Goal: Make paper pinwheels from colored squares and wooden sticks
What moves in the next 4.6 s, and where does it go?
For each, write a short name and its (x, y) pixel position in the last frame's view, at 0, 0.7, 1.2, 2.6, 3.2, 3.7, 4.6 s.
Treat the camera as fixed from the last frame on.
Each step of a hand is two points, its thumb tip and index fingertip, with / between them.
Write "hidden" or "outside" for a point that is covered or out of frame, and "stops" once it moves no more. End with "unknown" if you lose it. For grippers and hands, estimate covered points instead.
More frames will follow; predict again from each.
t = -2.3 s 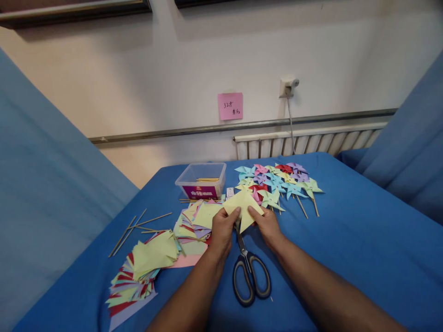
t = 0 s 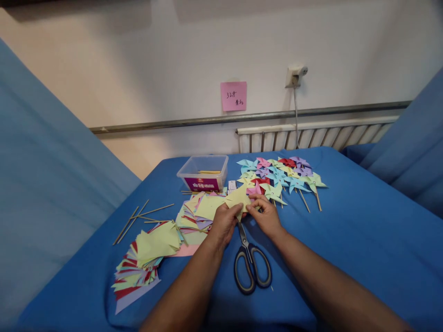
pale yellow pinwheel paper: (239, 201) (239, 200) (239, 200) (251, 201) (245, 202) (235, 199) (242, 202)
left hand: (246, 204)/(244, 198) (248, 206)/(245, 199) (248, 206)/(246, 199) (245, 203)/(243, 199) (247, 205)/(246, 205) (234, 200)/(233, 195) (245, 206)/(244, 204)
right hand: (248, 206)/(249, 211) (248, 206)/(249, 210) (247, 206)/(249, 211) (252, 202)/(254, 194) (248, 204)/(252, 197) (245, 213)/(238, 207) (247, 207)/(250, 212)

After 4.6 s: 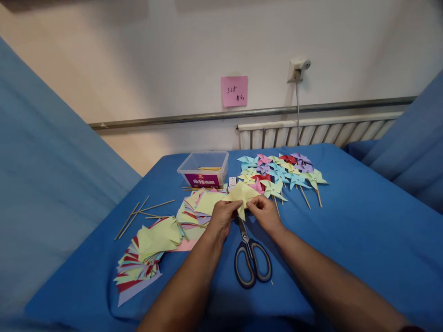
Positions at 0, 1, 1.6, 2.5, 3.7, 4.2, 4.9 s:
pale yellow pinwheel paper: (242, 198) (242, 198) (244, 206) (251, 201) (240, 198) (243, 200) (244, 202)
left hand: (245, 202)/(244, 200) (245, 203)/(244, 205) (245, 212)/(246, 211) (252, 204)/(249, 201) (239, 201)/(238, 198) (245, 203)/(240, 204) (247, 204)/(243, 204)
right hand: (247, 203)/(250, 208) (248, 203)/(250, 208) (247, 206)/(249, 196) (250, 200)/(253, 194) (244, 209)/(244, 209) (247, 205)/(251, 209) (247, 204)/(251, 209)

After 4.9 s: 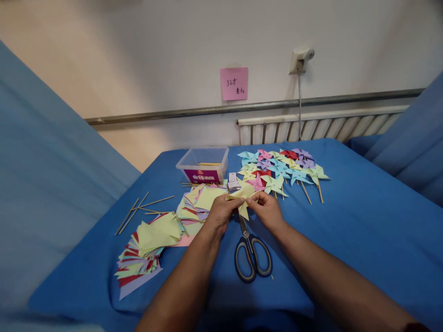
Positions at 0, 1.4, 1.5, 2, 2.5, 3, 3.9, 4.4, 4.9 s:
pale yellow pinwheel paper: (244, 197) (243, 200) (245, 202) (248, 206) (252, 198) (247, 197) (241, 195) (246, 198) (246, 198)
left hand: (246, 200)/(243, 200) (245, 203)/(243, 199) (245, 205)/(244, 200) (247, 211)/(245, 208) (251, 201)/(249, 198) (247, 198)/(244, 196) (241, 198)/(236, 200) (249, 201)/(246, 199) (249, 201)/(246, 198)
right hand: (247, 199)/(251, 205) (250, 196)/(255, 189) (251, 195)/(255, 187) (246, 207)/(246, 196) (251, 195)/(254, 190) (252, 194)/(253, 189) (245, 205)/(247, 207) (248, 200)/(252, 203) (250, 200)/(253, 204)

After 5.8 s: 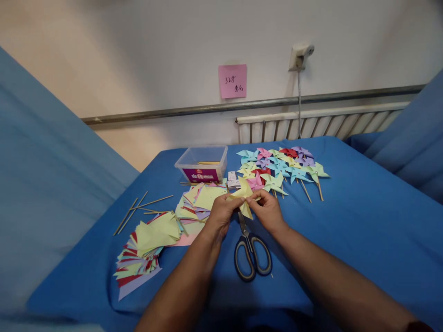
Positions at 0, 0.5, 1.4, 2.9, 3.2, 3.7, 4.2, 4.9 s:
pale yellow pinwheel paper: (245, 196) (244, 194) (247, 198) (227, 186) (229, 186) stops
left hand: (247, 199)/(243, 197) (245, 196)/(242, 195) (248, 201)/(244, 201) (229, 189)/(228, 189) (230, 190)/(230, 191) (230, 190)/(230, 192) (231, 189)/(230, 190) (233, 189)/(232, 189)
right hand: (247, 199)/(251, 200) (248, 198)/(248, 190) (245, 200)/(245, 196) (245, 200)/(242, 200) (242, 199)/(238, 197) (245, 199)/(240, 195) (246, 211)/(247, 214) (250, 210)/(250, 211)

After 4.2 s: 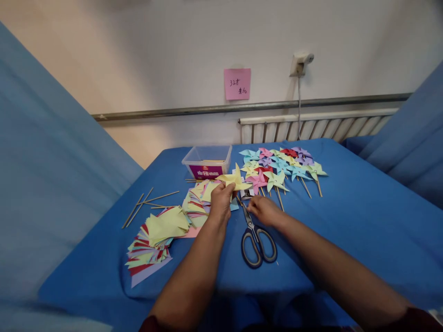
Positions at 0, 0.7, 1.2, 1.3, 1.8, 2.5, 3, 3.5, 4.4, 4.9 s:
pale yellow pinwheel paper: (235, 181) (237, 181) (238, 183) (239, 183) (239, 183) (239, 184) (241, 184) (251, 187) stops
left hand: (237, 184)/(235, 185) (239, 183)/(238, 184) (240, 185)/(238, 187) (240, 185)/(238, 187) (239, 185)/(238, 188) (239, 185)/(238, 186) (240, 187)/(239, 190) (253, 192)/(251, 194) (254, 192)/(252, 196) (254, 193)/(251, 198)
right hand: (249, 206)/(251, 209) (254, 205)/(253, 206) (255, 210)/(253, 214) (254, 210)/(252, 211) (256, 207)/(253, 209) (259, 208)/(256, 209) (260, 196)/(259, 197) (256, 194)/(255, 194) stops

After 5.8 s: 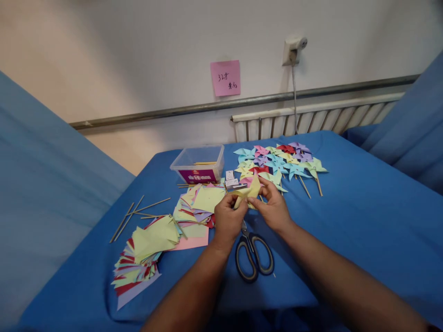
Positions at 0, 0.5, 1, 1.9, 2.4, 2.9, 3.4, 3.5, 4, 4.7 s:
pale yellow pinwheel paper: (248, 192) (249, 195) (252, 197) (251, 197) (251, 197) (250, 196) (250, 196) (250, 196) (250, 197) (257, 203)
left hand: (246, 199)/(245, 201) (247, 201)/(246, 199) (249, 203)/(248, 199) (247, 204)/(247, 199) (249, 204)/(248, 200) (250, 199)/(245, 200) (250, 198)/(246, 200) (250, 198)/(246, 200) (251, 199)/(246, 197) (249, 206)/(255, 200)
right hand: (248, 198)/(253, 180) (249, 199)/(249, 195) (249, 200)/(249, 195) (249, 202)/(250, 199) (249, 200)/(249, 196) (250, 197)/(249, 193) (251, 195)/(250, 194) (253, 194)/(249, 194) (249, 197)/(249, 194) (251, 200)/(252, 200)

